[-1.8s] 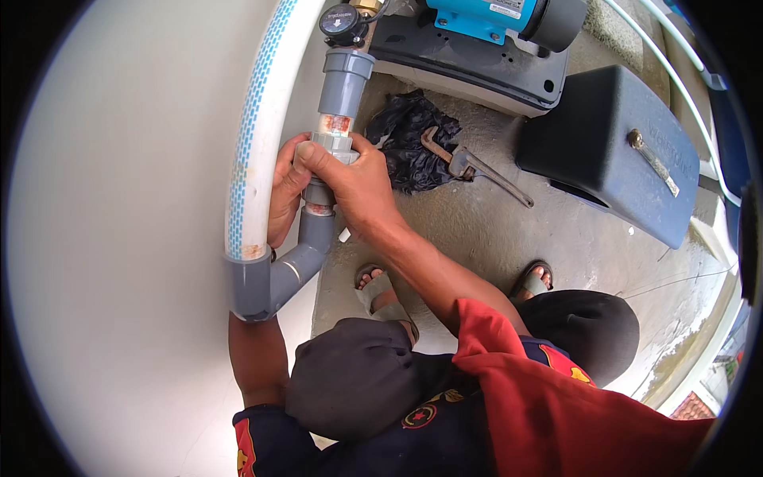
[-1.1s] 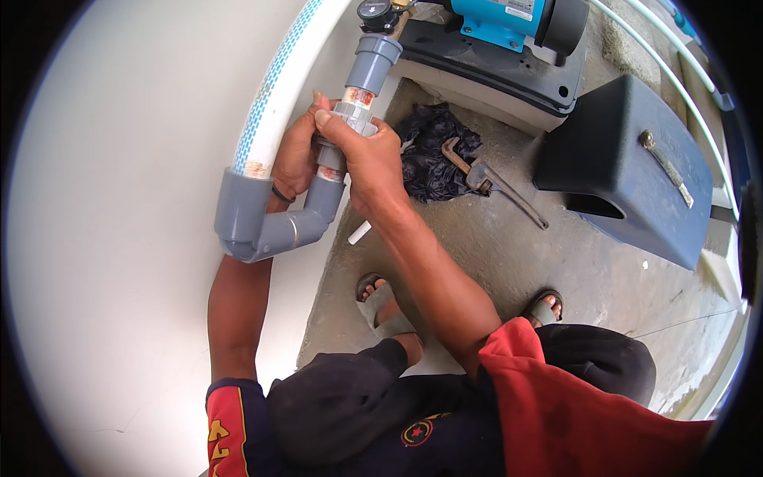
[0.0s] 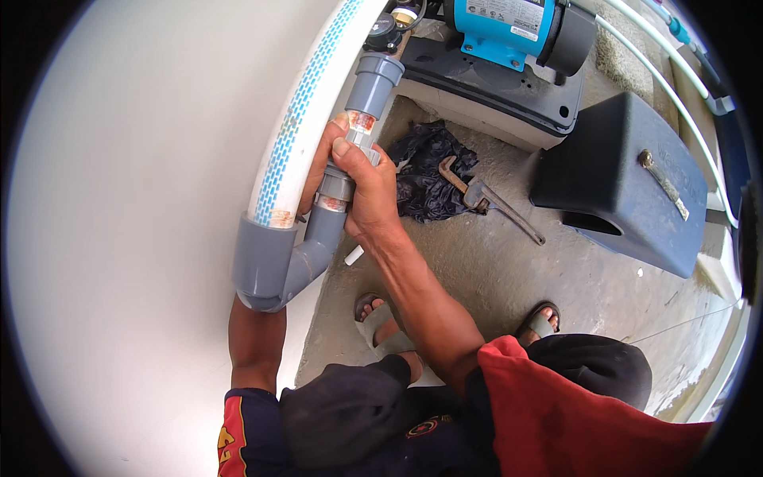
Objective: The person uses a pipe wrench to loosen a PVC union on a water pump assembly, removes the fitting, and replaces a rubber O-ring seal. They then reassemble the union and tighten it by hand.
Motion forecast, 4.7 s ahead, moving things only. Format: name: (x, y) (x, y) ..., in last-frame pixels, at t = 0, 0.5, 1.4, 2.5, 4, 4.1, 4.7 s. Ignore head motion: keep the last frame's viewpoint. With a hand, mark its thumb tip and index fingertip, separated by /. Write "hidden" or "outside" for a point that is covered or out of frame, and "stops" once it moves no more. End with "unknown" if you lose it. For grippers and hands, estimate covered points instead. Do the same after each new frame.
rusty pipe wrench: (485, 194) (485, 194) (485, 194) (486, 186) (371, 161) (370, 161) (404, 166)
grey PVC elbow fitting with attached white hose: (304, 262) (304, 262) (294, 264) (333, 263) (300, 265) (300, 267) (297, 261)
light grey ribbed union nut: (361, 148) (340, 154) (345, 162) stops
left hand: (326, 118)/(339, 137) (291, 121)/(330, 124) (263, 276)/(250, 205) (306, 215)/(336, 203) (224, 309)/(274, 207) (257, 320)/(281, 216) (274, 283)/(283, 229)
right hand: (336, 144)/(333, 133) (344, 143)/(326, 133) (386, 193)/(406, 151) (487, 223)/(493, 177) (390, 184)/(403, 150) (389, 185)/(404, 150) (396, 185)/(421, 162)

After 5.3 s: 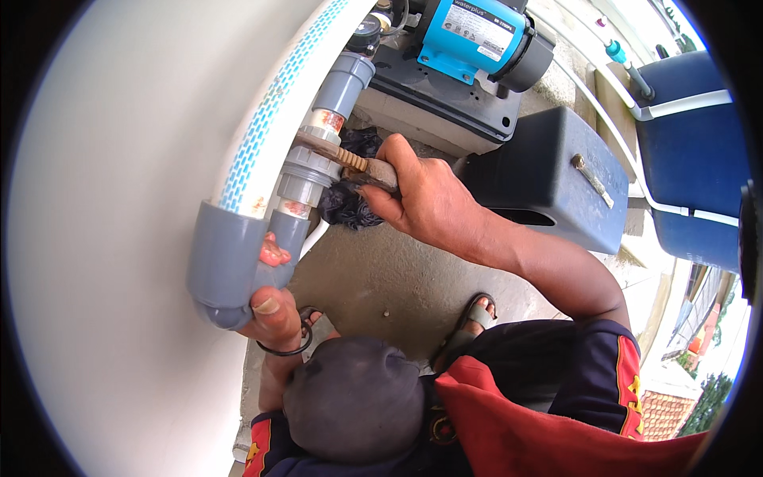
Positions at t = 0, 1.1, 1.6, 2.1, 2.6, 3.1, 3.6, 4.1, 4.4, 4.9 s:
rusty pipe wrench: (378, 173) (349, 159) (350, 150) (366, 161) (365, 157) (363, 152) (365, 155) (325, 142) (581, 152) (340, 150)
left hand: (264, 304)/(243, 241) (271, 310)/(248, 239) (280, 321)/(258, 243) (271, 323)/(245, 237) (204, 208)/(232, 146) (268, 164)/(271, 139) (271, 153)/(273, 137) (257, 142)/(271, 142) (254, 143)/(268, 146) (254, 146)/(262, 136)
right hand: (365, 191)/(389, 167) (359, 180)/(381, 151) (358, 172)/(378, 138) (366, 186)/(391, 158) (371, 186)/(385, 144) (377, 180)/(402, 140) (379, 181)/(405, 154) (386, 178)/(376, 165) (383, 186)/(368, 167) (394, 187)/(400, 162)

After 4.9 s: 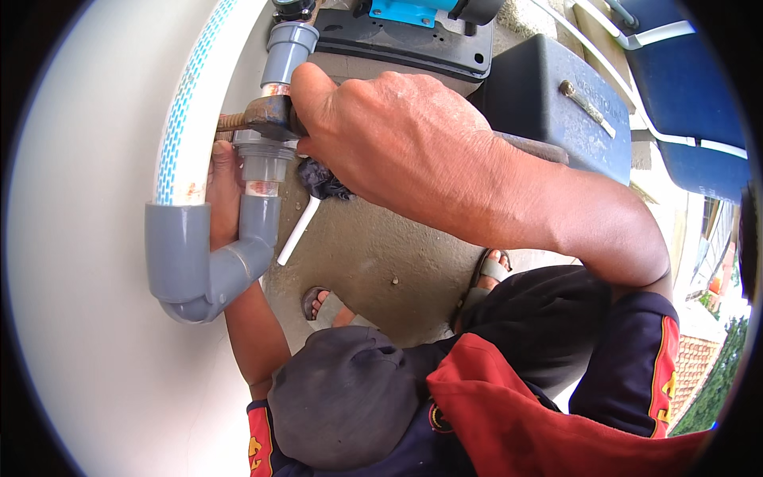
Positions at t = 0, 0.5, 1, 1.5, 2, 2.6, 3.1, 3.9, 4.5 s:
rusty pipe wrench: (274, 116) (308, 116) (312, 133) (313, 161) (306, 165) (318, 174) (338, 179) (362, 162) (310, 154)
grey PVC elbow fitting with attached white hose: (231, 270) (231, 270) (231, 270) (231, 270) (228, 272) (228, 271) (232, 267) (241, 265) (256, 261)
left hand: (216, 139)/(227, 128) (216, 144)/(227, 116) (221, 139)/(235, 121) (167, 194)/(208, 157) (270, 212)/(281, 211) (283, 217)/(289, 218) (285, 215)/(290, 215) (289, 209)/(294, 211) (287, 209)/(292, 212)
right hand: (353, 143)/(355, 115) (349, 146)/(371, 112) (352, 168)/(365, 131) (351, 180)/(364, 152) (345, 184)/(355, 158) (351, 198)/(362, 168) (347, 191)/(350, 159) (370, 186)/(386, 153) (343, 177)/(366, 150)

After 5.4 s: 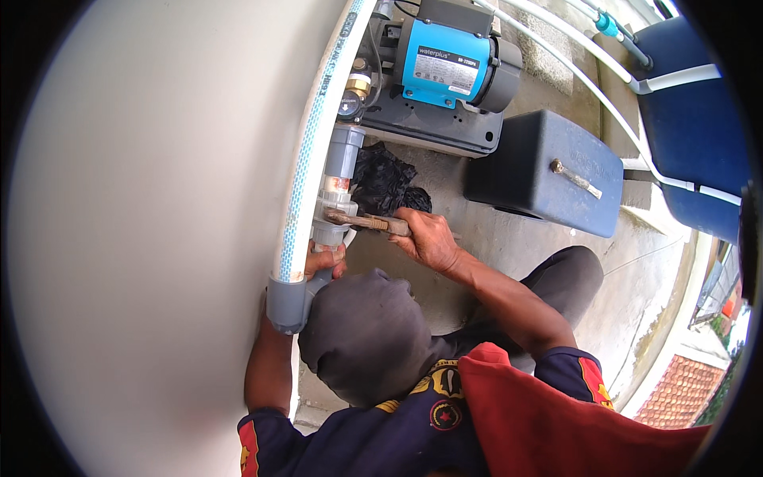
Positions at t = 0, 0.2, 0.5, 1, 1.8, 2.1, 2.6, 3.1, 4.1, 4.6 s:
rusty pipe wrench: (395, 227) (382, 222) (340, 226) (362, 220) (385, 221) (387, 223) (376, 211) (430, 213) (408, 196) (415, 205)
left hand: (339, 253)/(341, 250) (341, 252)/(340, 249) (341, 250)/(339, 248) (338, 250)/(339, 248) (341, 255)/(343, 250) (341, 253)/(343, 249) (328, 244)/(347, 245) (339, 208)/(341, 191) (334, 206)/(338, 188) (298, 185)/(324, 186)
right hand: (387, 239)/(395, 213) (392, 244)/(403, 218) (383, 239)/(386, 219) (383, 241)/(398, 224) (386, 235)/(388, 209) (389, 238)/(393, 212) (370, 221)/(377, 200) (426, 225)/(437, 206) (410, 206)/(426, 202) (309, 212)/(327, 200)

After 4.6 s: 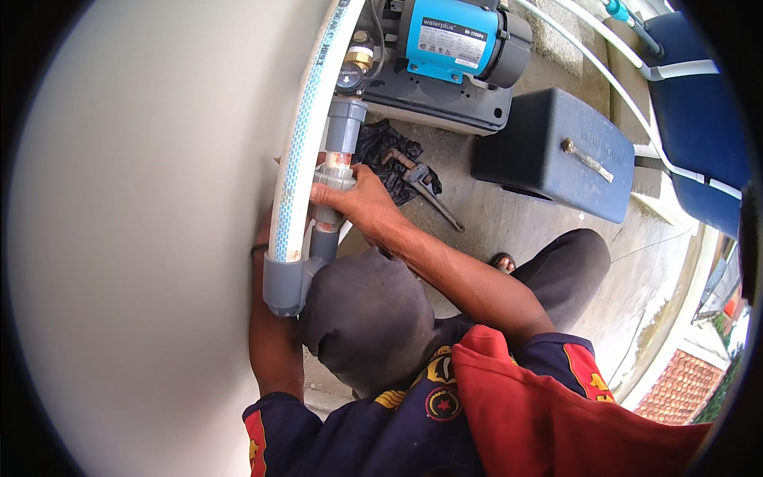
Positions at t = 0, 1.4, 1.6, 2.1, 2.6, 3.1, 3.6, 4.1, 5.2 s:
grey PVC elbow fitting with attached white hose: (311, 270) (311, 270) (311, 270) (323, 261) (335, 265) (355, 267) (385, 273) (386, 274) (380, 260)
light grey ribbed union nut: (335, 181) (327, 186) (334, 185) (339, 169) (350, 162) stops
black rubber O-ring: hidden hidden hidden hidden hidden hidden (365, 178) (401, 171) (388, 189)
left hand: (300, 163)/(327, 163) (291, 154)/(314, 156) (289, 167)/(309, 161) (308, 203)/(327, 204) (324, 210)/(338, 214) (331, 206)/(347, 215) (360, 211)/(371, 220) (362, 213)/(364, 208) (370, 214)/(365, 213)
right hand: (310, 189)/(330, 177) (336, 185)/(318, 163) (324, 187)/(329, 167) (358, 165)/(323, 163) (377, 137)/(315, 154) (365, 151)/(336, 168) (376, 158)/(355, 173) (415, 154)/(395, 165) (386, 182)/(384, 177)

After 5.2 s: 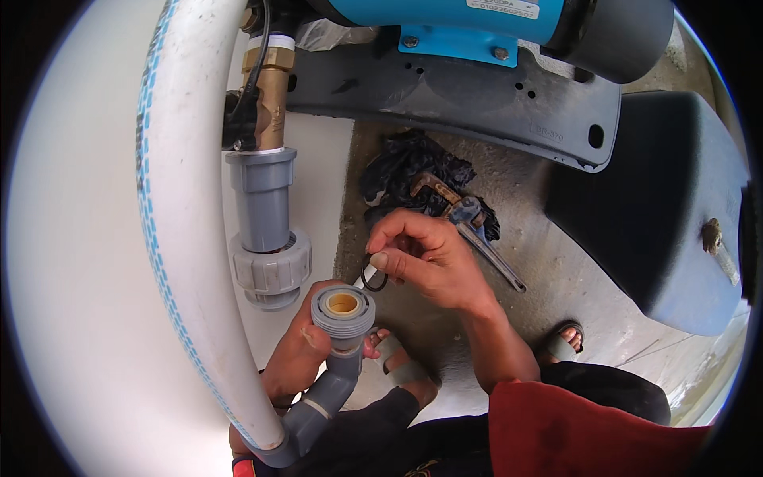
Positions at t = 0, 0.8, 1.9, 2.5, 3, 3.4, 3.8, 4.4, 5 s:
grey PVC elbow fitting with attached white hose: (317, 405) (315, 410) (245, 451) (226, 463) (204, 476) (211, 475) (226, 437) (206, 433) (216, 464)
black rubber O-ring: (374, 273) (372, 301) hidden hidden hidden hidden hidden (191, 337) hidden
left hand: (324, 327)/(352, 293) (325, 339)/(350, 292) (243, 427)/(271, 348) (220, 432)/(250, 355) (186, 449)/(219, 382) (198, 444)/(222, 351) (172, 369)/(244, 323) (179, 390)/(232, 307) (186, 442)/(238, 363)
right hand: (370, 262)/(371, 252) (363, 281)/(351, 282) (306, 405)/(228, 346) (316, 416)/(229, 385) (310, 419)/(233, 370) (304, 424)/(220, 357) (315, 393)/(252, 326) (189, 329)/(193, 321) outside

